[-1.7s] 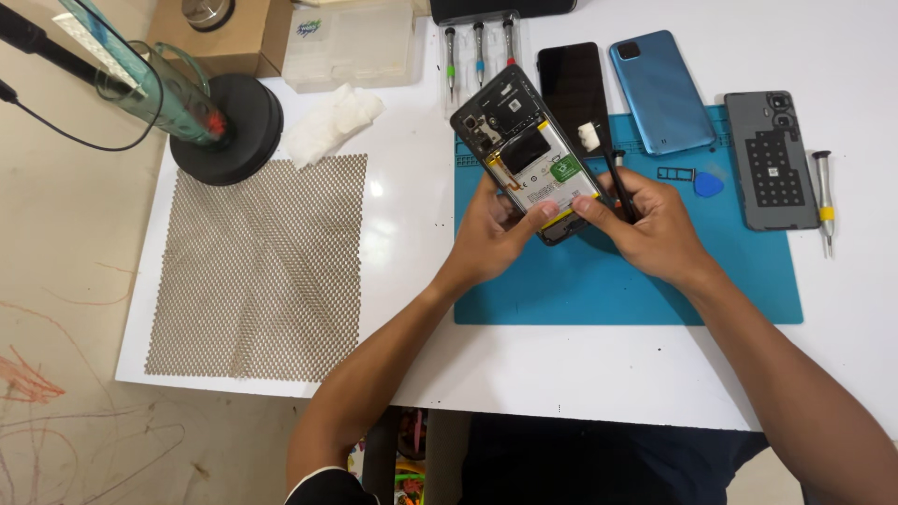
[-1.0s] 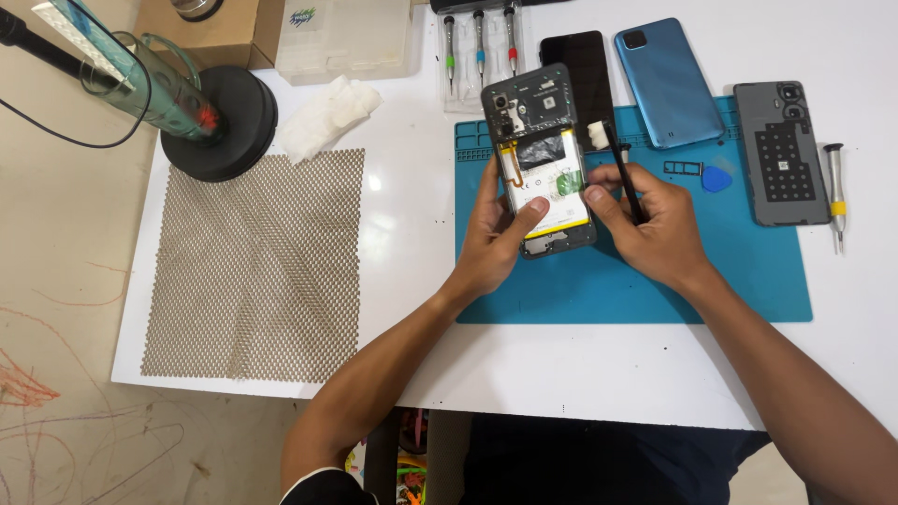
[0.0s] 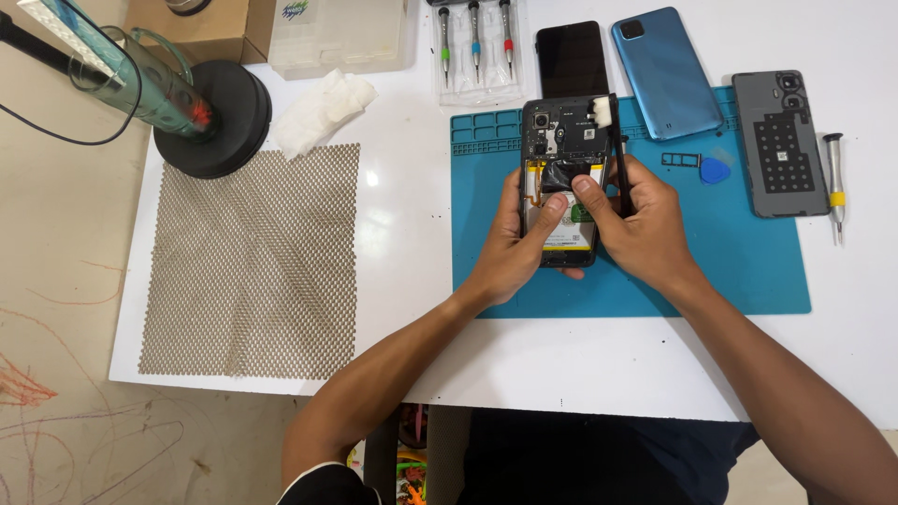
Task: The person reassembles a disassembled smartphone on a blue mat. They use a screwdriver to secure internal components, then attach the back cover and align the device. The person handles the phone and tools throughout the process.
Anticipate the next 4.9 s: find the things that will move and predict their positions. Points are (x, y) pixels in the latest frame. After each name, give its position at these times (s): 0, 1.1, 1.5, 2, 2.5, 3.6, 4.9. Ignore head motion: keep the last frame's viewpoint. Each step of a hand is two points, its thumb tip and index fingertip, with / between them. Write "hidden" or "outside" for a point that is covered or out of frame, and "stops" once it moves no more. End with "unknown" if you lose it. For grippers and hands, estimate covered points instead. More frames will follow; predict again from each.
opened smartphone with exposed battery: (563, 182) (562, 169) (577, 176) (587, 193) (593, 204) (593, 200) (587, 206)
black toothbrush with white bristles: (620, 160) (627, 178) (629, 189) (594, 215) (597, 208) (692, 137) (630, 174)
left hand: (559, 199)/(553, 164) (570, 212)/(559, 184) (578, 222)/(569, 191) (581, 233)/(579, 196) (589, 243)/(585, 205) (582, 232)/(578, 188) (584, 239)/(578, 190)
right hand: (581, 182)/(580, 178) (578, 194)/(590, 171) (565, 203)/(594, 165) (594, 219)/(573, 193) (612, 220)/(589, 195) (615, 171)/(652, 123) (575, 224)/(632, 135)

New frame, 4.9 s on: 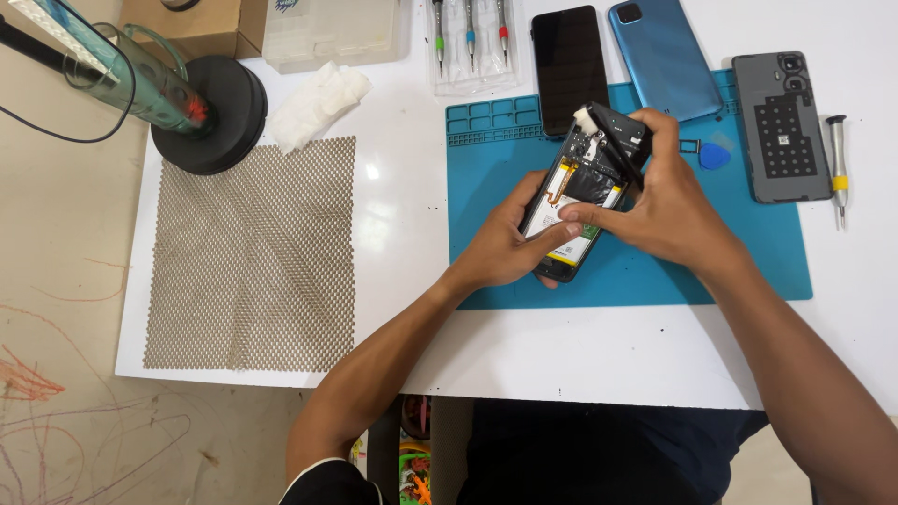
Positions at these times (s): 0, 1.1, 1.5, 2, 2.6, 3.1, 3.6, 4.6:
opened smartphone with exposed battery: (582, 192) (500, 141) (484, 140) (454, 121) (462, 124) (487, 141) (531, 202) (554, 209)
black toothbrush with white bristles: (626, 159) (667, 182) stops
left hand: (579, 226)/(573, 176) (485, 153)/(492, 140) (469, 146)/(478, 134) (443, 136)/(451, 127) (451, 138)/(457, 130) (474, 151)/(479, 140) (521, 198)/(527, 184) (542, 212)/(540, 175)
right hand: (571, 211)/(627, 118) (643, 176)/(667, 148) (539, 257)/(521, 209) (518, 264)/(502, 216) (521, 250)/(512, 193) (571, 199)/(580, 156) (781, 117)/(825, 82) (679, 124)/(744, 84)

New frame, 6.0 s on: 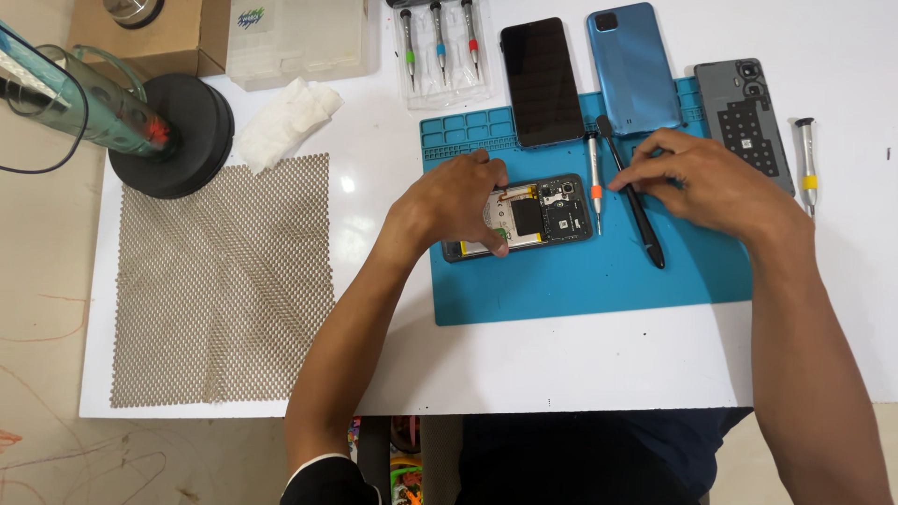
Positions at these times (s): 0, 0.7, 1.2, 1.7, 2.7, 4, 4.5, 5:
black toothbrush with white bristles: (630, 192) (612, 173) (611, 171) (598, 169) stops
smartphone with black screen: (542, 83) (542, 83) (542, 83) (542, 83) (542, 83) (538, 77) (562, 151) (567, 166)
left hand: (496, 261)/(496, 189) (496, 261)/(507, 182) (500, 256)/(508, 183) (513, 247)/(506, 183) (521, 165)/(504, 130) (500, 142)/(496, 119) (495, 135)/(513, 68) (524, 132)/(531, 84)
right hand: (639, 197)/(616, 190) (632, 183)/(606, 169) (632, 177)/(602, 164) (570, 152)/(556, 119) (578, 116)/(589, 103) (516, 135)/(570, 51) (570, 231)/(580, 123) (577, 247)/(585, 135)

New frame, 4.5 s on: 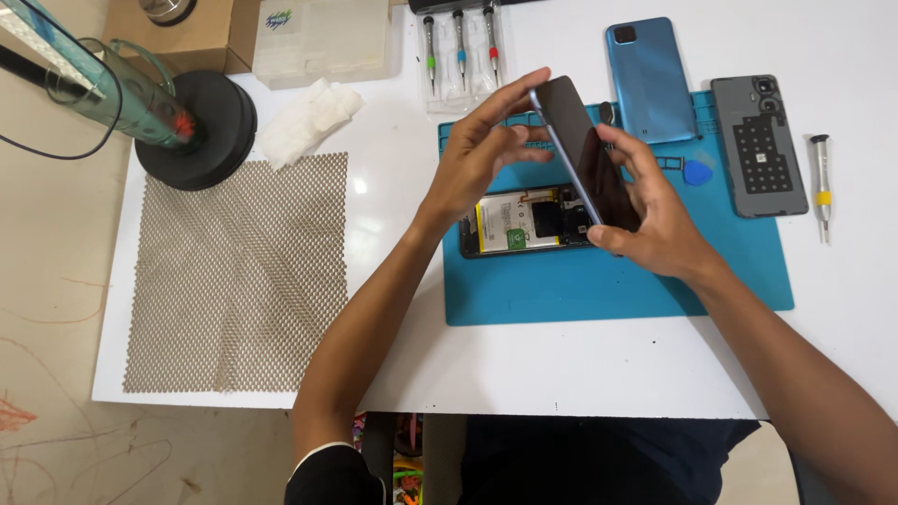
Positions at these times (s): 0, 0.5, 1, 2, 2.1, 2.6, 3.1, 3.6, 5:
dark phone back cover with two camera rings: (759, 146) (759, 146) (759, 146) (759, 146) (759, 146) (759, 146) (759, 146) (758, 135) (575, 173)
smartphone with black screen: (585, 157) (590, 169) (593, 170) (558, 108) (548, 104) (555, 109) (556, 113) (555, 114) (548, 111)
left hand: (521, 138)/(542, 74) (550, 135)/(560, 89) (550, 137)/(565, 88) (548, 148)/(527, 122) (542, 134)/(535, 112) (537, 135)/(517, 127) (542, 141)/(521, 130) (534, 145)/(518, 132) (535, 233)/(557, 144)
right hand: (590, 235)/(604, 130) (597, 251)/(609, 142) (601, 252)/(610, 144) (634, 170)/(651, 128) (640, 170)/(641, 154) (617, 198)/(618, 187) (682, 158)/(700, 145) (709, 156)/(764, 127) (612, 177)/(622, 143)

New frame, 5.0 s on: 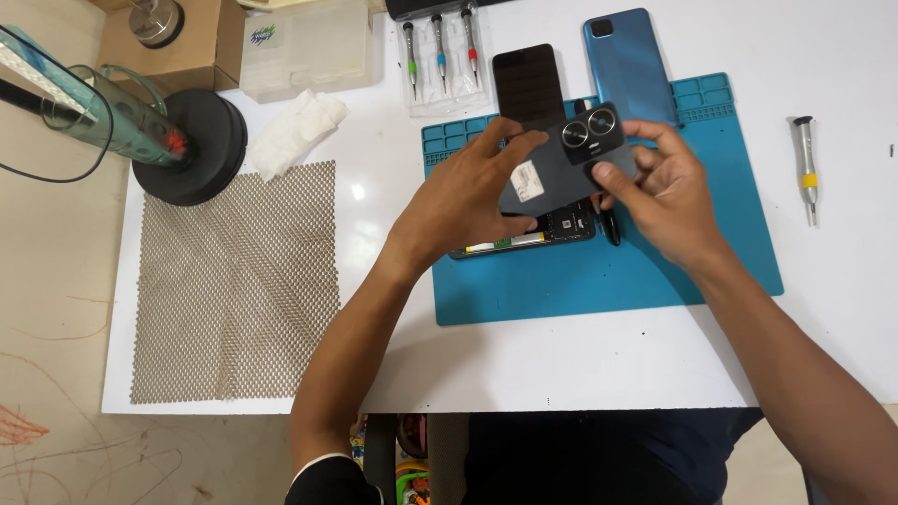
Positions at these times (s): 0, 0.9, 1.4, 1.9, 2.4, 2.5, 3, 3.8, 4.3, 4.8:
opened smartphone with exposed battery: (528, 236) (528, 236) (528, 236) (528, 236) hidden hidden hidden hidden (537, 208) (578, 178)
dark phone back cover with two camera rings: (556, 168) (551, 183) (557, 185) (517, 192) (521, 213) (523, 214) (523, 215) (524, 216) (537, 202) (578, 174)
left hand: (525, 229)/(541, 138) (532, 200)/(548, 138) (542, 206)/(556, 140) (501, 247)/(506, 153) (497, 258)/(513, 179) (501, 258)/(516, 182) (504, 264)/(521, 181) (503, 267)/(517, 182) (540, 227)/(533, 189) (583, 205)/(567, 165)
right hand: (599, 167)/(609, 131) (586, 172)/(586, 167) (580, 180)/(586, 166) (611, 157)/(608, 136) (606, 178)/(600, 169) (604, 181)/(598, 173) (585, 211)/(578, 186) (568, 256)/(584, 179) (579, 210)/(591, 159) (610, 173)/(597, 179)

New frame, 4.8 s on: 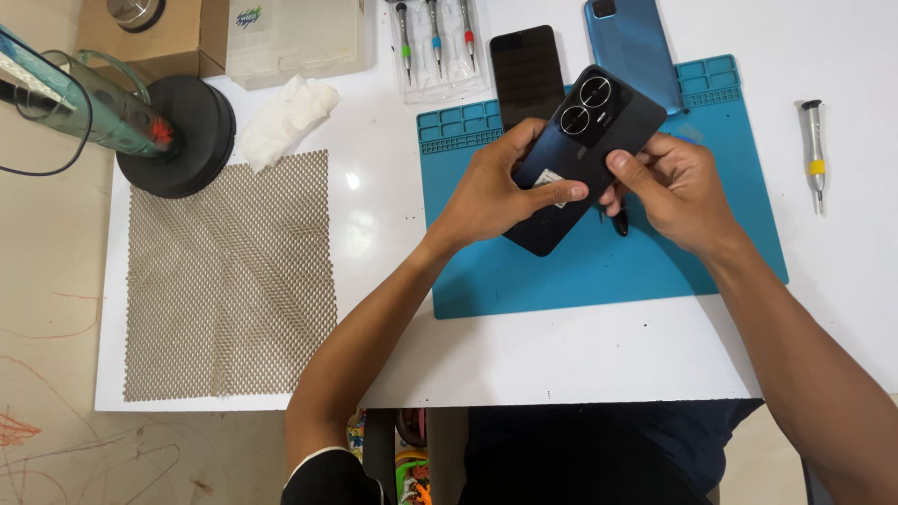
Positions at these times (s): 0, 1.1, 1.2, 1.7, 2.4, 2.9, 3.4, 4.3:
opened smartphone with exposed battery: (581, 164) (590, 166) (600, 158) (603, 161) (625, 166) (582, 162) (574, 154) (567, 189)
dark phone back cover with two camera rings: (581, 160) (592, 169) (599, 170) (604, 171) (624, 170) (581, 161) (577, 153) (568, 188)
left hand: (586, 192)/(569, 150) (580, 171)/(581, 158) (592, 179)/(589, 163) (594, 184)/(583, 161) (585, 176)/(592, 165) (538, 155)/(541, 153) (491, 154)/(512, 147) (552, 211)/(540, 203)
right hand: (613, 158)/(600, 164) (630, 149)/(633, 129) (624, 151)/(630, 128) (636, 154)/(648, 152) (687, 114)/(687, 130) (616, 136)/(636, 119) (608, 135)/(638, 105) (574, 171)/(596, 130)

